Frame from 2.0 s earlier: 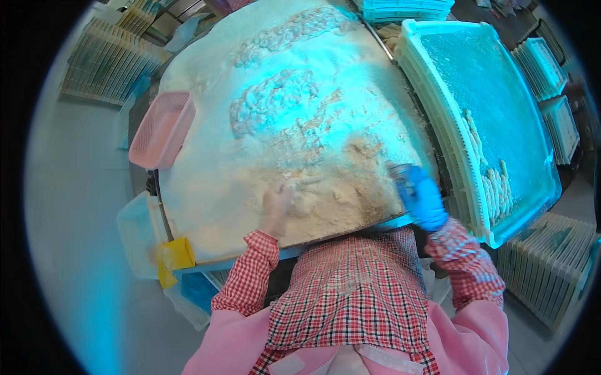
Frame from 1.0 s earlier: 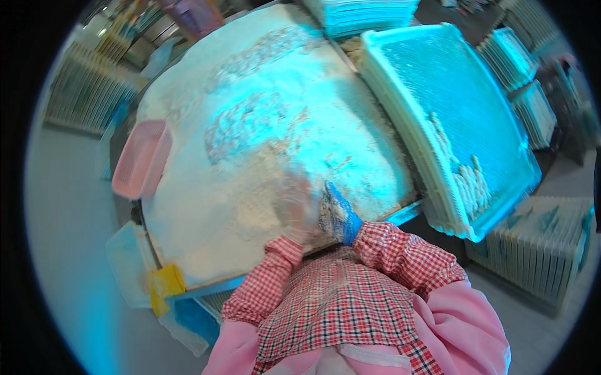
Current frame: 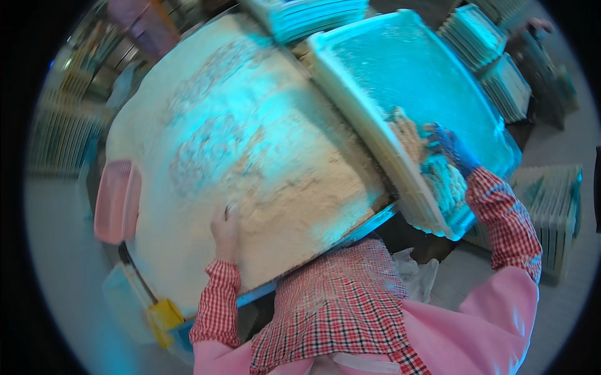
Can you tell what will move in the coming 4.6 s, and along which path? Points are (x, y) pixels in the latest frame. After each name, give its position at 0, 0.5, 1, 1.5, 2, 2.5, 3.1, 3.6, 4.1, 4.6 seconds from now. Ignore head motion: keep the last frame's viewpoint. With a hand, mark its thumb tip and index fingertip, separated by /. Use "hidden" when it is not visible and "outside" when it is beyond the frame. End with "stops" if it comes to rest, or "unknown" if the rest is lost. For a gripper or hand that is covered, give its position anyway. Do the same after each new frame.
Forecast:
flour-coated food strips: hidden (221, 212) (265, 191) (280, 177) (268, 209) (260, 215) (282, 201) (284, 207) (417, 149) (416, 131)
left hand: (240, 212)/(236, 204) (226, 217)/(222, 209) (229, 229)/(227, 226) (226, 226)/(220, 218) (240, 223)/(236, 213) (270, 223)/(254, 200) (295, 204)/(280, 182) (261, 200)/(246, 186) (261, 229)/(249, 208) (245, 195)/(243, 187)
right hand: (433, 126)/(423, 128) (310, 177)/(302, 161) (270, 196)/(259, 190) (275, 189)/(269, 174) (269, 192)/(261, 195) (270, 217)/(261, 197) (301, 198)/(283, 179) (284, 184)/(272, 190) (411, 124)/(397, 130) (441, 118)/(435, 114)

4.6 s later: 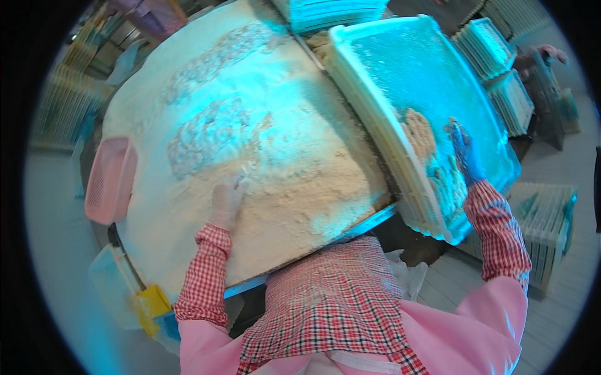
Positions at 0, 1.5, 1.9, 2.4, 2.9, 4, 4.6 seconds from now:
flour-coated food strips: hidden (316, 192) (306, 195) (293, 200) (286, 186) (309, 189) (387, 182)
left hand: (244, 182)/(242, 173) (257, 201)/(252, 189) (259, 203)/(247, 197) (278, 205)/(268, 190) (286, 188)/(277, 168) (302, 182)/(296, 164) (293, 197)/(278, 172)
right hand: (449, 124)/(442, 119) (318, 171)/(301, 168) (298, 194)/(293, 187) (299, 184)/(282, 181) (301, 189)/(291, 166) (313, 172)/(297, 171) (412, 153)/(383, 146)

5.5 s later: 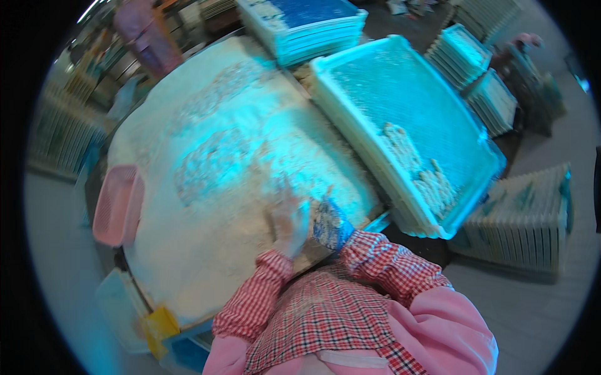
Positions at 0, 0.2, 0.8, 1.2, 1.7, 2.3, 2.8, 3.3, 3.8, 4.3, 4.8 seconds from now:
flour-coated food strips: (321, 221) (358, 206) (440, 178) hidden hidden hidden hidden hidden hidden hidden hidden
flour-coated food strips: hidden hidden hidden hidden (190, 179) (235, 223) (286, 207) (265, 209) (295, 208) (411, 140) (393, 134)
left hand: (307, 203)/(299, 180) (304, 244)/(303, 222) (246, 230)/(232, 216) (303, 239)/(299, 222) (193, 178)/(186, 176) (232, 225)/(225, 215) (245, 223)/(239, 211) (279, 210)/(267, 190) (274, 181)/(264, 163) (221, 144)/(217, 128) (237, 181)/(238, 169)
right hand: (330, 196)/(312, 194) (363, 181)/(348, 187) (467, 158)/(454, 161) (334, 178)/(331, 157) (289, 208)/(280, 198) (281, 182)/(279, 166) (281, 214)/(278, 207) (286, 206)/(275, 195) (305, 185)/(292, 185) (427, 121)/(416, 124) (400, 126)/(394, 119)

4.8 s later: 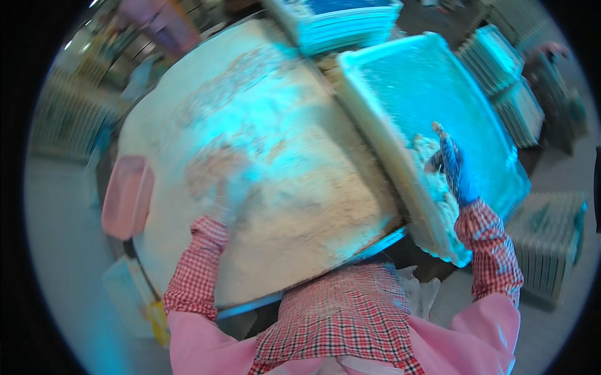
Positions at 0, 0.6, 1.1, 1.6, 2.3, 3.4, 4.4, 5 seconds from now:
flour-coated food strips: hidden (315, 169) (335, 165) (289, 216) (315, 198) (311, 205) (335, 209) (320, 205)
left hand: (253, 178)/(255, 165) (238, 212)/(235, 206) (263, 219)/(258, 208) (249, 214)/(245, 200) (257, 207)/(249, 197) (327, 215)/(322, 191) (333, 214)/(327, 197) (318, 219)/(309, 207)
right hand: (438, 143)/(432, 132) (310, 175)/(306, 168) (329, 166)/(325, 162) (298, 224)/(285, 211) (314, 185)/(303, 185) (328, 202)/(313, 186) (352, 193)/(332, 186) (334, 184)/(311, 188)

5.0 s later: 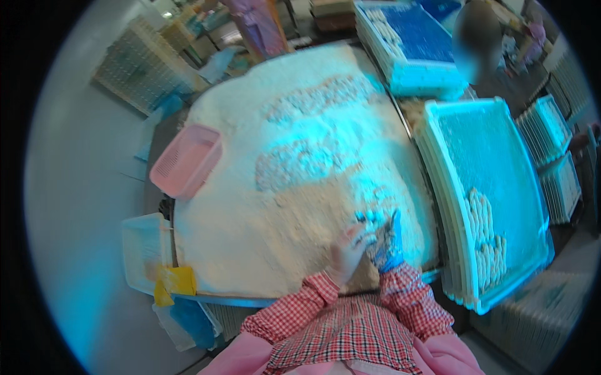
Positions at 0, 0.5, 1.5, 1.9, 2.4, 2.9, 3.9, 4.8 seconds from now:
flour-coated food strips: (373, 230) (350, 228) (354, 232) (417, 241) (501, 247) (495, 247) hidden hidden
left hand: (370, 240)/(366, 226) (360, 222)/(357, 204) (346, 224)/(343, 204) (363, 225)/(358, 208) (323, 240)/(319, 222) (308, 238)/(308, 221) (305, 240)/(300, 224) (274, 178)/(274, 176)
right hand: (392, 212)/(372, 211) (359, 220)/(349, 206) (360, 217)/(348, 217) (367, 229)/(364, 208) (507, 235)/(495, 230) (524, 235)/(511, 230) (488, 196)/(487, 191) (339, 239)/(334, 226)

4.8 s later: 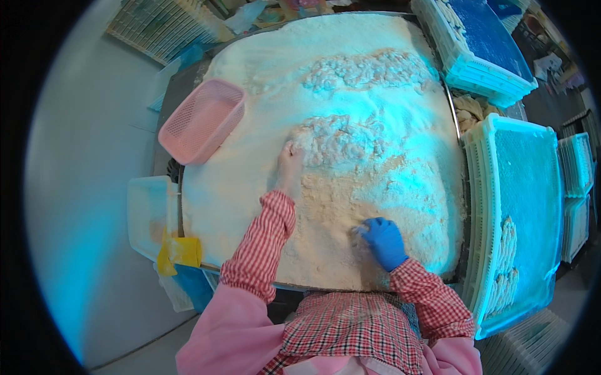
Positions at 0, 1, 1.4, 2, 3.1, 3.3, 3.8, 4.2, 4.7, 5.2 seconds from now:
flour-coated food strips: (297, 145) (332, 214) (351, 212) (371, 221) (386, 219) (387, 207) (390, 228) (383, 236) (389, 227) (529, 212)
left hand: (304, 152)/(304, 148) (333, 223)/(334, 215) (328, 214)/(325, 207) (368, 212)/(364, 205) (378, 235)/(376, 221) (366, 215)/(373, 210) (345, 233)/(341, 219) (377, 226)/(373, 204) (393, 207)/(389, 181) (334, 197)/(321, 179)
right hand: (366, 233)/(363, 219) (422, 214)/(430, 197) (413, 219)/(414, 205) (367, 241)/(373, 228) (391, 210)/(393, 206) (414, 198)/(413, 196) (387, 238)/(385, 227) (387, 219)/(378, 214) (400, 202)/(380, 190) (536, 181)/(521, 179)

